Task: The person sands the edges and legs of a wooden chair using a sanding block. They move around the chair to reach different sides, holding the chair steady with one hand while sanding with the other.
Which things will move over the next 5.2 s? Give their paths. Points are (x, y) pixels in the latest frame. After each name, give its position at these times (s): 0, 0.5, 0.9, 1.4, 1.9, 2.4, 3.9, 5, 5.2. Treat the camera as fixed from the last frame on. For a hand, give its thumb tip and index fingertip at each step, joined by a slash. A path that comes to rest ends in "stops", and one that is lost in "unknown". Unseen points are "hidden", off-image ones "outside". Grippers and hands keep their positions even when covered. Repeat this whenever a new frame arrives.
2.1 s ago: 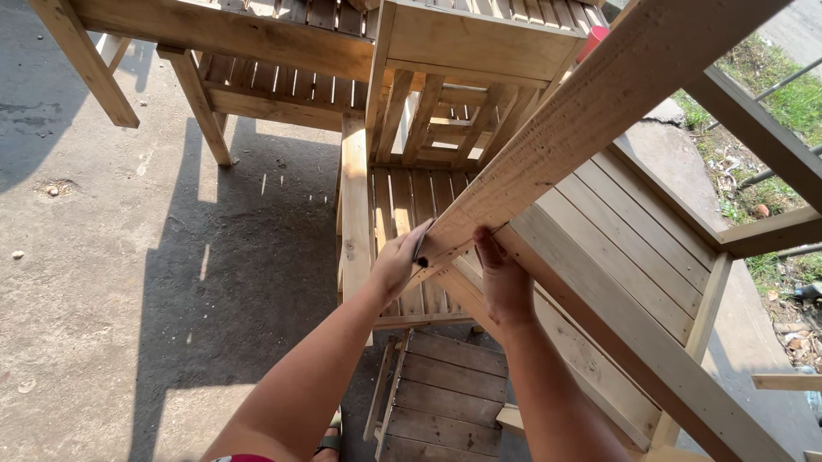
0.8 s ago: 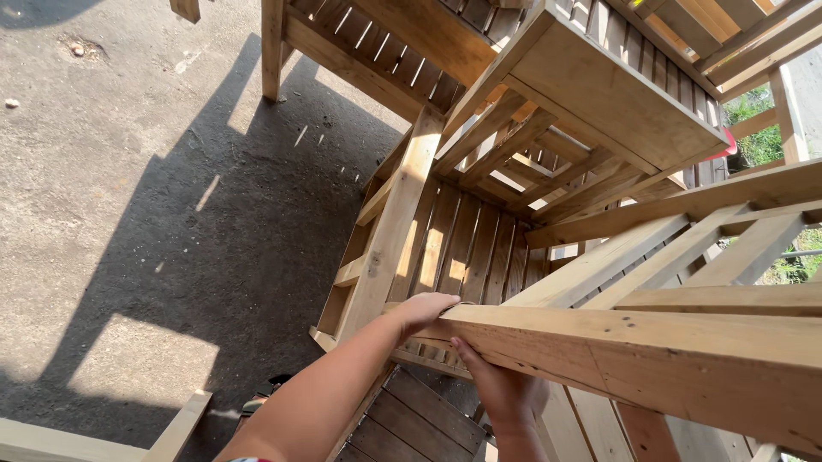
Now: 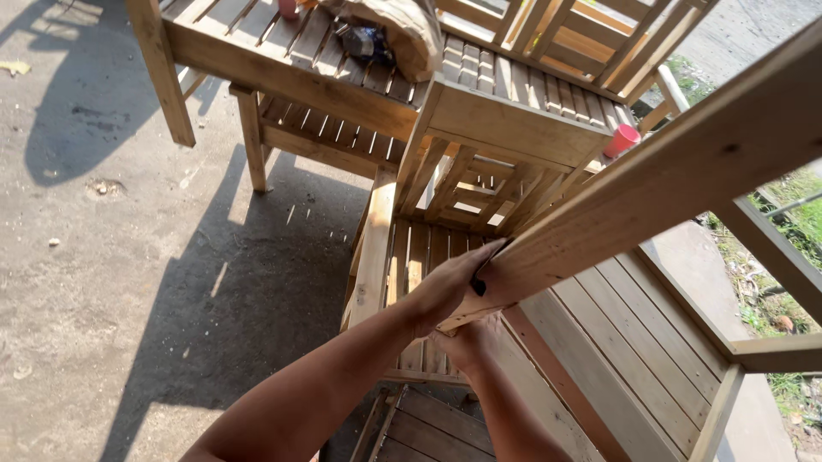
folded dark gray sandpaper: (480, 280) (417, 298) (405, 307) (390, 318) (431, 331) (482, 356) outside (700, 339) (685, 328)
left hand: (481, 252)/(504, 244) (424, 280)/(424, 290) (446, 251)/(464, 263) (386, 290)/(395, 291) (436, 323)/(410, 296) (471, 381)/(498, 356) (717, 388)/(713, 380) (659, 348)/(651, 333) (666, 365)/(652, 347)
right hand: (426, 331)/(444, 300) (449, 314)/(455, 294) (441, 321)/(454, 299) (460, 419)/(482, 361) outside/(563, 442) outside outside (716, 336)/(686, 314) (710, 356)/(678, 335)

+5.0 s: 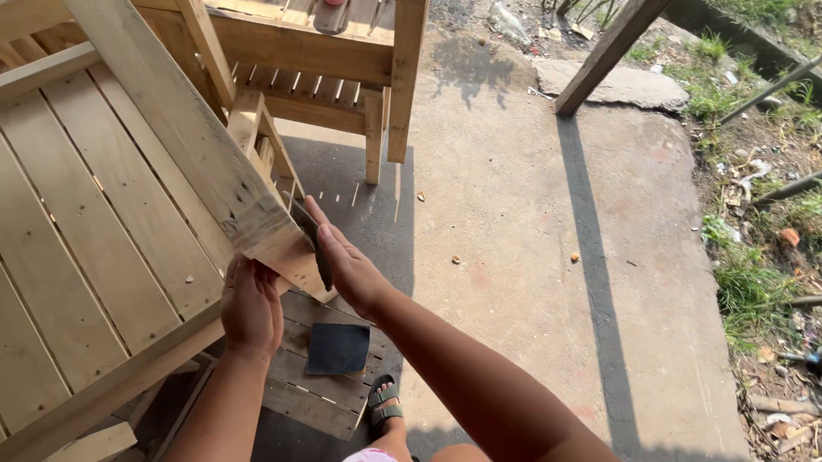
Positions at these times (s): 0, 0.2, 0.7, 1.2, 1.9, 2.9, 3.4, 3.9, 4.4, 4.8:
folded dark gray sandpaper: (311, 237) (282, 223) (292, 274) (314, 284) (336, 249) hidden hidden hidden (308, 243) (310, 249)
left hand: (239, 251)/(254, 233) (239, 274)/(248, 251) (223, 303)/(214, 281) (303, 351)/(281, 342) (279, 255)/(289, 240) (274, 236)/(269, 211) (276, 236)/(270, 211) (274, 246)/(269, 220) (261, 253)/(267, 228) (257, 258)/(261, 232)
right hand: (322, 231)/(309, 205) (309, 260)/(292, 235) (292, 318)/(297, 256) (309, 319)/(307, 249) (331, 232)/(319, 206) (325, 232)/(306, 213) (326, 216)/(298, 217) (314, 210)/(291, 219) (318, 245)/(298, 237) (314, 247)/(295, 235)

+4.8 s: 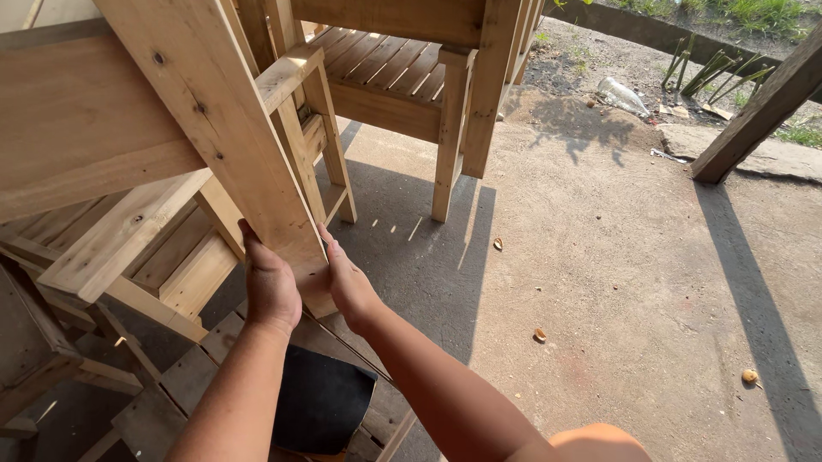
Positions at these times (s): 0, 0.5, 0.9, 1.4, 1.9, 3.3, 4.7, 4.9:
folded dark gray sandpaper: (330, 249) (332, 261) (338, 269) (344, 278) (355, 267) hidden (329, 228) (322, 205)
left hand: (243, 226)/(270, 208) (244, 227)/(271, 208) (246, 225)/(276, 208) (251, 224)/(278, 204) (256, 220)/(283, 200) (273, 213)/(297, 200) (279, 208)/(311, 196) (264, 232)/(263, 223)
right hand: (334, 242)/(316, 227) (344, 273)/(331, 252) (341, 263)/(330, 257) (347, 276)/(341, 276) (365, 279)/(357, 260) (344, 230)/(321, 220) (322, 241)/(316, 198) (304, 213)/(361, 141)

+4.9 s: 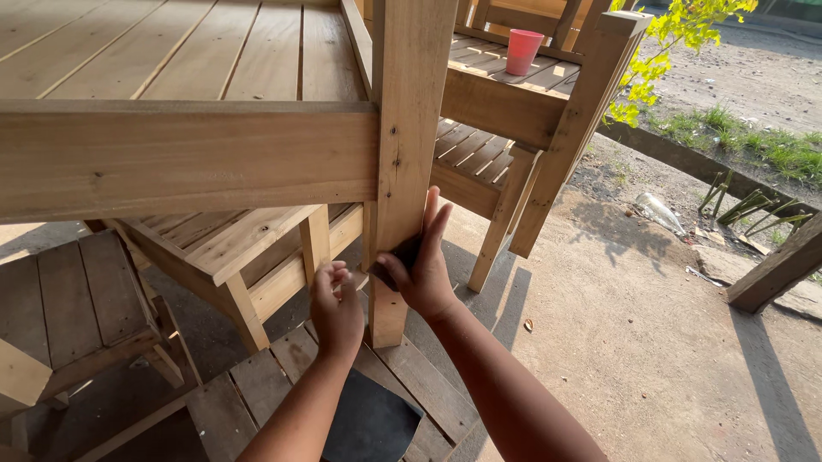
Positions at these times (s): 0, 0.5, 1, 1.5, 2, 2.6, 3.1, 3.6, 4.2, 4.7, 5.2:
folded dark gray sandpaper: (403, 255) (393, 293) (394, 277) (403, 197) (400, 198) (408, 155) (411, 149) (412, 135) (414, 132) (412, 130) (396, 284)
left hand: (345, 267)/(342, 260) (305, 149)/(331, 91) (321, 143)/(335, 94) (328, 140)/(335, 95) (312, 147)/(331, 97) (309, 144)/(330, 93) (316, 142)/(330, 93) (313, 141)/(328, 95) (319, 140)/(330, 91) (308, 140)/(331, 88) (309, 143)/(330, 89)
right hand: (384, 259)/(451, 211) (356, 304)/(424, 232) (377, 255)/(438, 190) (387, 182)/(457, 127) (385, 182)/(442, 142) (404, 147)/(422, 137) (411, 142)/(412, 135) (411, 126)/(426, 119) (390, 126)/(459, 94) (399, 115)/(444, 96) (396, 269)/(401, 260)

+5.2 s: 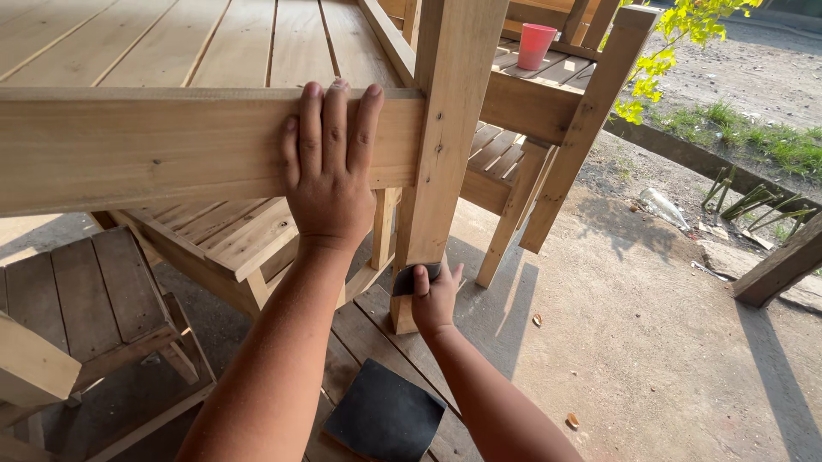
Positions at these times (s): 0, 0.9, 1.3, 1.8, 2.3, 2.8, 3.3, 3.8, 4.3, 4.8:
folded dark gray sandpaper: (415, 278) (433, 199) (422, 246) (416, 292) (417, 310) (432, 253) (438, 197) (428, 256) (418, 302) (420, 301)
right hand: (416, 264)/(420, 256) (428, 192)/(442, 184) (424, 231)/(431, 222) (391, 287)/(419, 263) (390, 298)/(409, 283) (402, 249)/(426, 240) (411, 194)/(438, 180) (401, 249)/(427, 234) (389, 294)/(412, 280) (389, 296)/(415, 272)

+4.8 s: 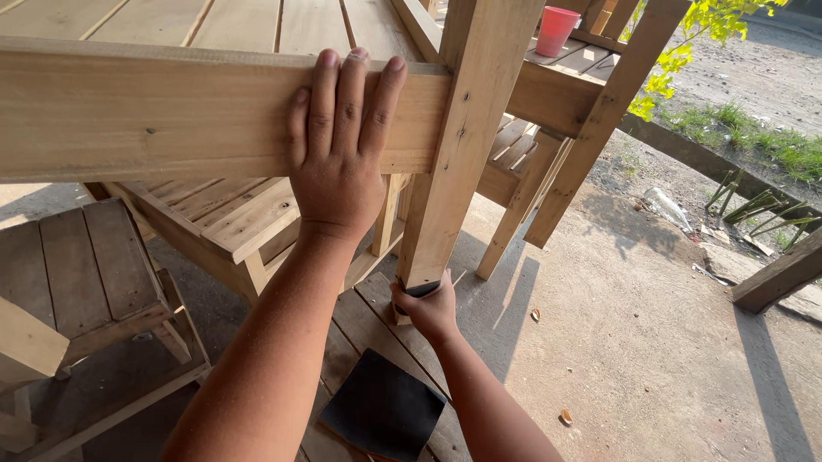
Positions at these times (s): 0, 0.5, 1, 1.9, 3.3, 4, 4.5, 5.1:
folded dark gray sandpaper: (420, 290) (421, 281) (422, 259) (421, 273) (420, 287) (460, 301) (441, 265) (427, 269)
right hand: (389, 283)/(416, 261) (393, 273)/(415, 246) (402, 253)/(428, 216) (398, 298)/(422, 255) (400, 314)/(405, 281) (426, 310)/(447, 279) (440, 278)/(455, 251) (403, 263)/(463, 224)

